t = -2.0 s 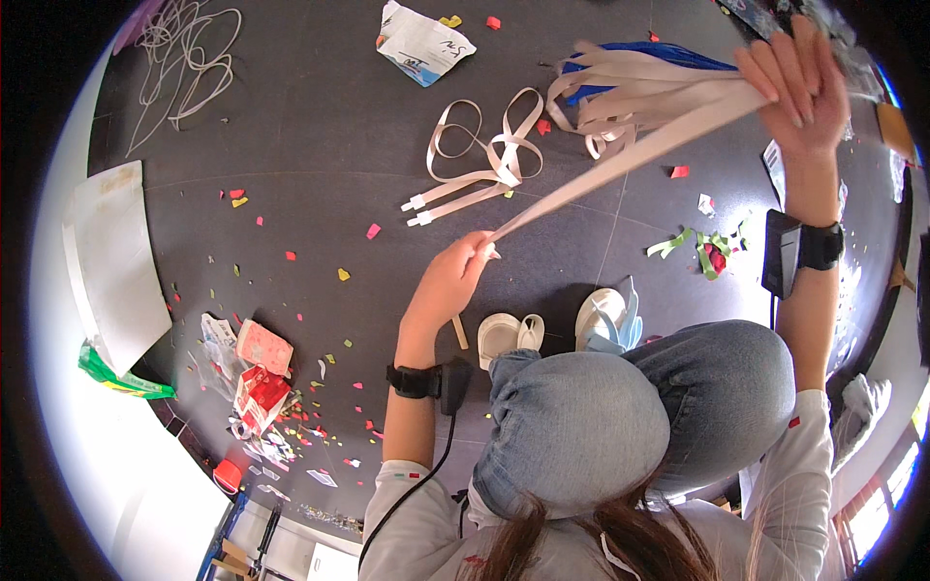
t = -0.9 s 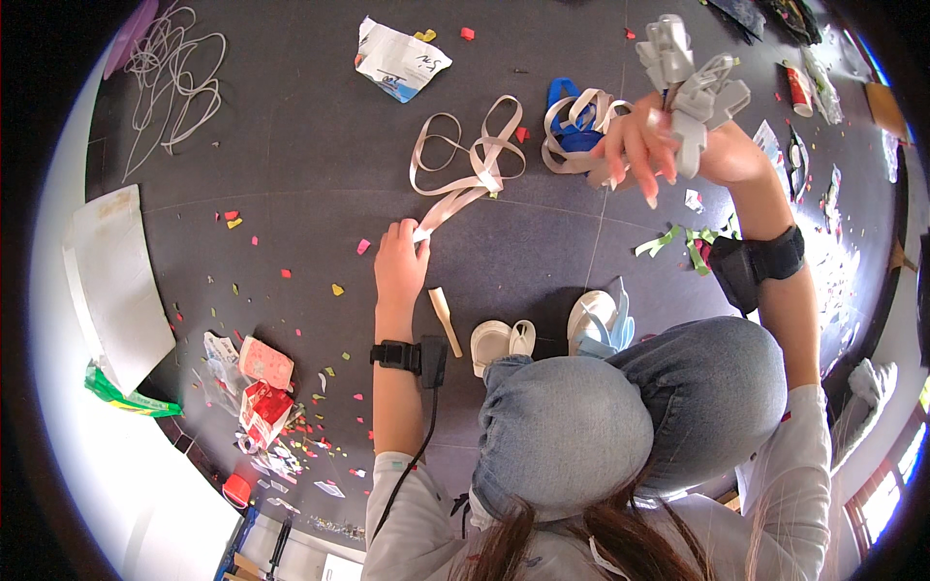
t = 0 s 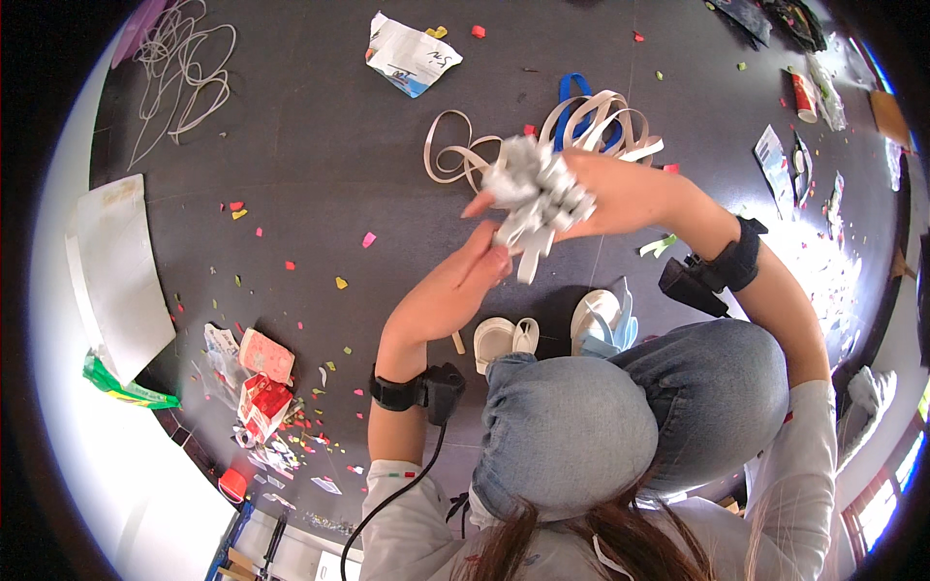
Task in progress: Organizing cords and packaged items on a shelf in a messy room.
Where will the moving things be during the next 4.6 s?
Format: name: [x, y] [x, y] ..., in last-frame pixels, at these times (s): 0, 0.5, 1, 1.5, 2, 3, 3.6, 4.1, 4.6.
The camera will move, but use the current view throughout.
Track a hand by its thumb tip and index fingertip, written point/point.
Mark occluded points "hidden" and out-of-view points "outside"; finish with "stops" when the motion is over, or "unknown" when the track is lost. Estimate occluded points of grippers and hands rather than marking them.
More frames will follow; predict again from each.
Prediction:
bundle of beige and blue lanyards: [570, 160] [575, 160] [676, 66] hidden hidden hidden hidden hidden hidden
left hand: [503, 252]/[518, 248] [511, 254]/[502, 208] [472, 192]/[484, 185] [684, 184]/[699, 67] unknown
right hand: [538, 245]/[512, 209] [551, 222]/[531, 178] [761, 25]/[730, 58] unknown

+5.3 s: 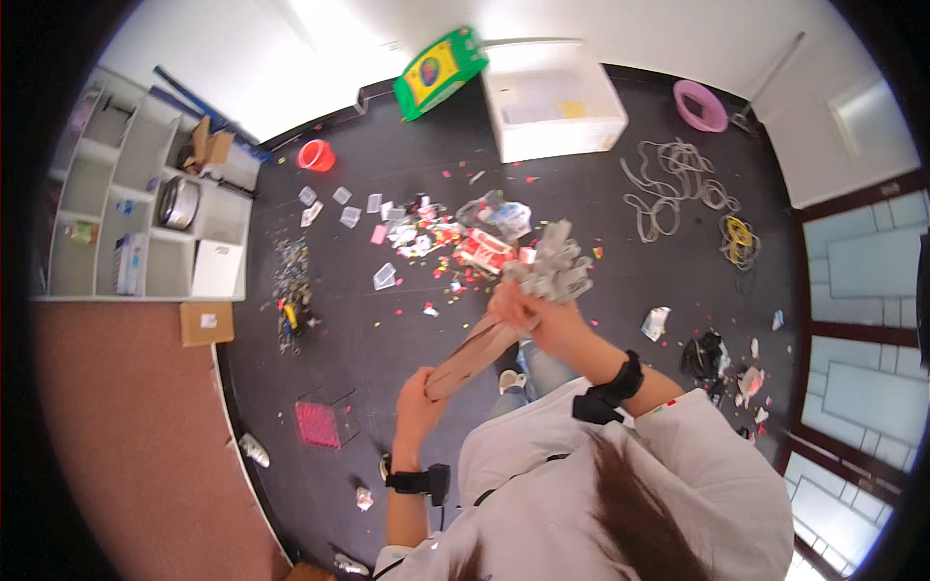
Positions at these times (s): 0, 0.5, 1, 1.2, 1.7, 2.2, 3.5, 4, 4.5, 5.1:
bundle of beige and blue lanyards: [491, 334] [455, 294] [350, 265] [299, 281] [212, 288] [197, 229] [161, 199] [175, 160] [179, 143] [139, 156]
left hand: [448, 391]/[439, 376] [442, 386]/[431, 370] [375, 349]/[369, 332] [335, 353]/[329, 338] [270, 327]/[240, 309] [234, 260]/[227, 256] [151, 207]/[145, 202] [169, 187]/[163, 183] [187, 183]/[186, 186] [138, 201]/[133, 201]
right hand: [518, 303]/[506, 284] [452, 177]/[474, 207] [323, 142]/[340, 161] [252, 182]/[266, 196] [197, 262]/[207, 270] [156, 227]/[168, 230] [183, 173]/[179, 180] [187, 127]/[185, 131] [170, 110]/[170, 113] [145, 113]/[145, 116]

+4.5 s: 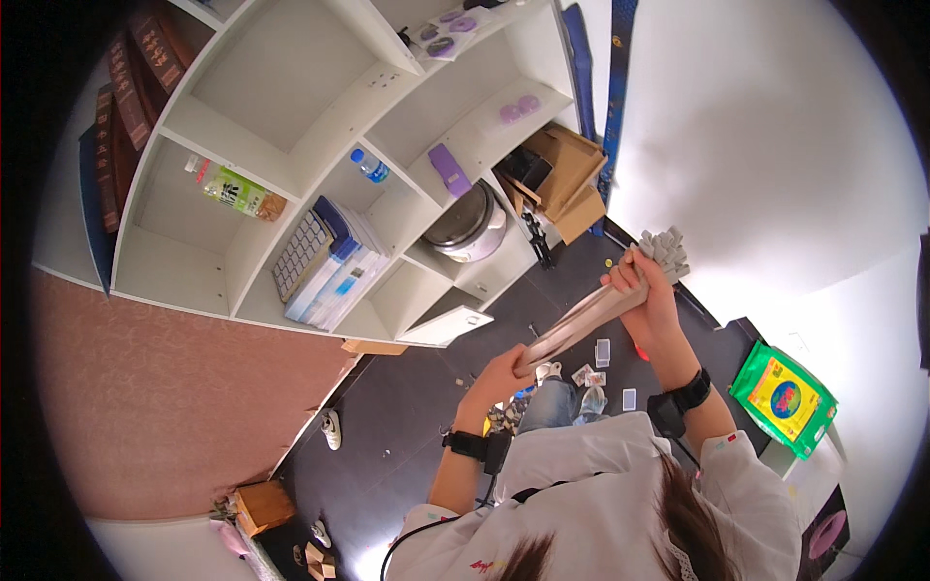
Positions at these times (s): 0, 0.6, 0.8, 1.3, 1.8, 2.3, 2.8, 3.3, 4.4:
bundle of beige and blue lanyards: [584, 317] [460, 182] [437, 165] [457, 127] [507, 123] [467, 109] [435, 101] [452, 121] [307, 132]
left hand: [534, 376]/[524, 357] [409, 269]/[395, 247] [394, 258]/[380, 238] [502, 190]/[457, 149] [496, 183]/[483, 164] [439, 99]/[445, 95] [444, 118]/[426, 91] [459, 129]/[440, 100] [302, 172]/[323, 157]
right hand: [637, 250]/[635, 264] [549, 103]/[546, 112] [515, 77]/[513, 90] [437, 116]/[457, 129] [565, 68]/[566, 79] [538, 121]/[523, 131] [518, 129]/[507, 94] [472, 172]/[456, 140] [299, 133]/[300, 138]

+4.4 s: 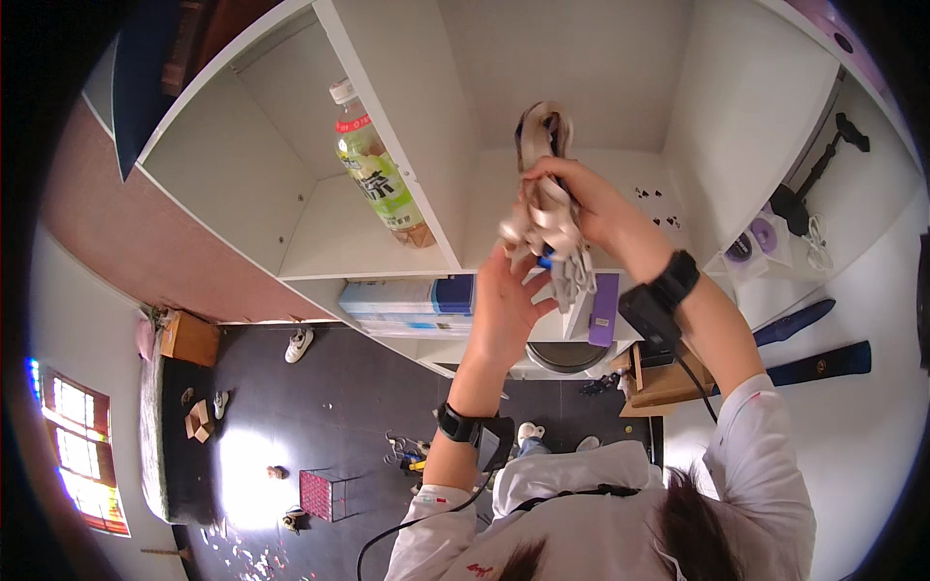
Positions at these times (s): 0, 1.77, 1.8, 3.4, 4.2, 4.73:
bundle of beige and blue lanyards: [548, 203] [503, 175] [503, 174] [507, 195] stops
left hand: [499, 249]/[532, 236] [573, 247]/[561, 210] [573, 245]/[562, 210] [606, 287]/[615, 259] [699, 351]/[710, 350] [671, 356]/[679, 351]
right hand: [530, 173]/[525, 180] [496, 139]/[517, 155] [499, 140]/[517, 156] [615, 266]/[604, 256] [718, 378]/[714, 367] [702, 393]/[698, 386]

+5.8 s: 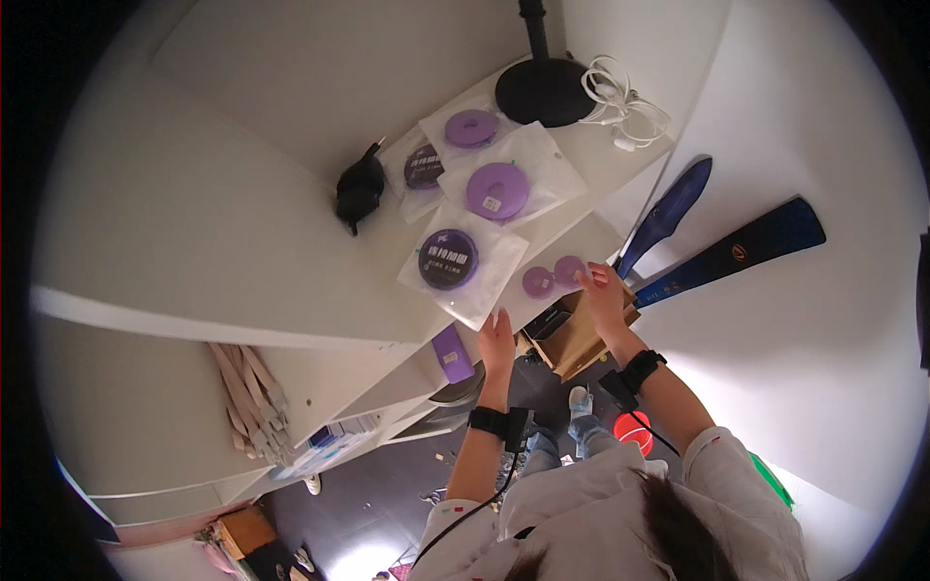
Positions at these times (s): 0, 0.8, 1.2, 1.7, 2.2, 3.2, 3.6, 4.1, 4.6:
clear plastic case with two purple spools: [539, 282] [512, 415] [501, 416] [524, 362] [477, 350] [423, 361] [418, 348] [419, 346] [416, 360]
long purple box: [452, 353] [452, 353] [452, 353] [443, 328] [423, 336] [414, 358] hidden hidden hidden
left hand: [502, 313]/[487, 297] [452, 403]/[443, 372] [449, 389]/[441, 366] [478, 361]/[454, 340] [455, 347]/[430, 336] [469, 388]/[444, 362] [469, 377]/[451, 353] [476, 380]/[451, 357] [482, 380]/[458, 354]
right hand: [575, 274]/[587, 263] [592, 403]/[590, 372] [571, 427]/[565, 393] [570, 393]/[574, 356] [522, 373]/[524, 345] [469, 366]/[470, 344] [462, 356]/[461, 338] [468, 360]/[450, 335] [475, 367]/[457, 346]

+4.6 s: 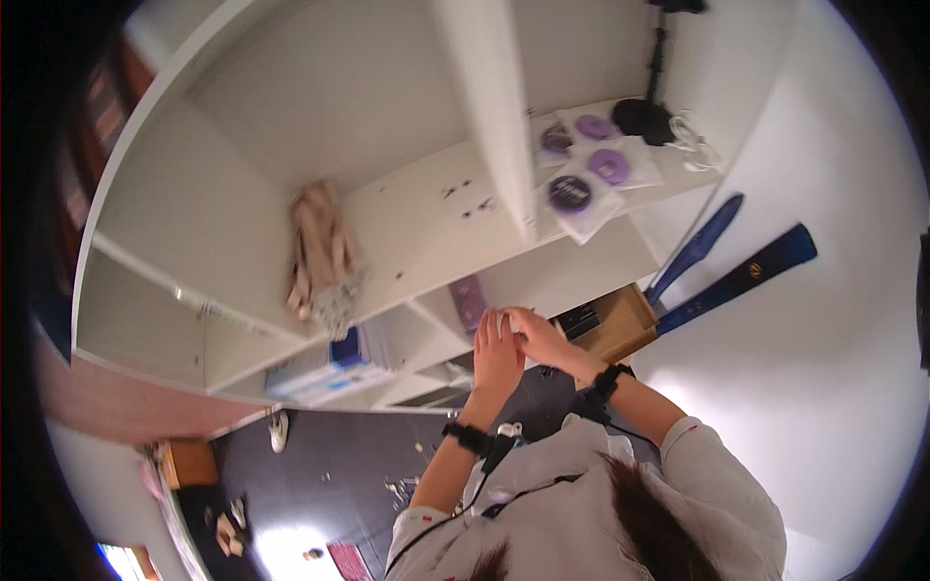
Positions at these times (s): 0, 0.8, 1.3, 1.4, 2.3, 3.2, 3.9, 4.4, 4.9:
bagged purple spool with black label: [570, 193] [567, 195] [590, 181] [601, 172] [638, 164] [627, 160] [611, 176] [617, 193] [617, 175]
bagged purple spool: [609, 167] [609, 167] [619, 179] [621, 180] [623, 200] [624, 194] [618, 198] [621, 212] [623, 193]
left hand: [521, 344]/[509, 313] [581, 241]/[595, 201] [573, 213]/[600, 178] [573, 203]/[599, 167] [638, 213]/[637, 161] [620, 213]/[607, 164] [615, 217]/[609, 170] [610, 229]/[617, 172] [605, 209]/[611, 167]
right hand: [517, 332]/[507, 308] [630, 228]/[634, 187] [646, 218]/[639, 190] [648, 218]/[641, 194] [654, 226]/[657, 204] [662, 200]/[665, 179] [647, 209]/[638, 176] [653, 225]/[635, 182] [650, 199]/[637, 167]

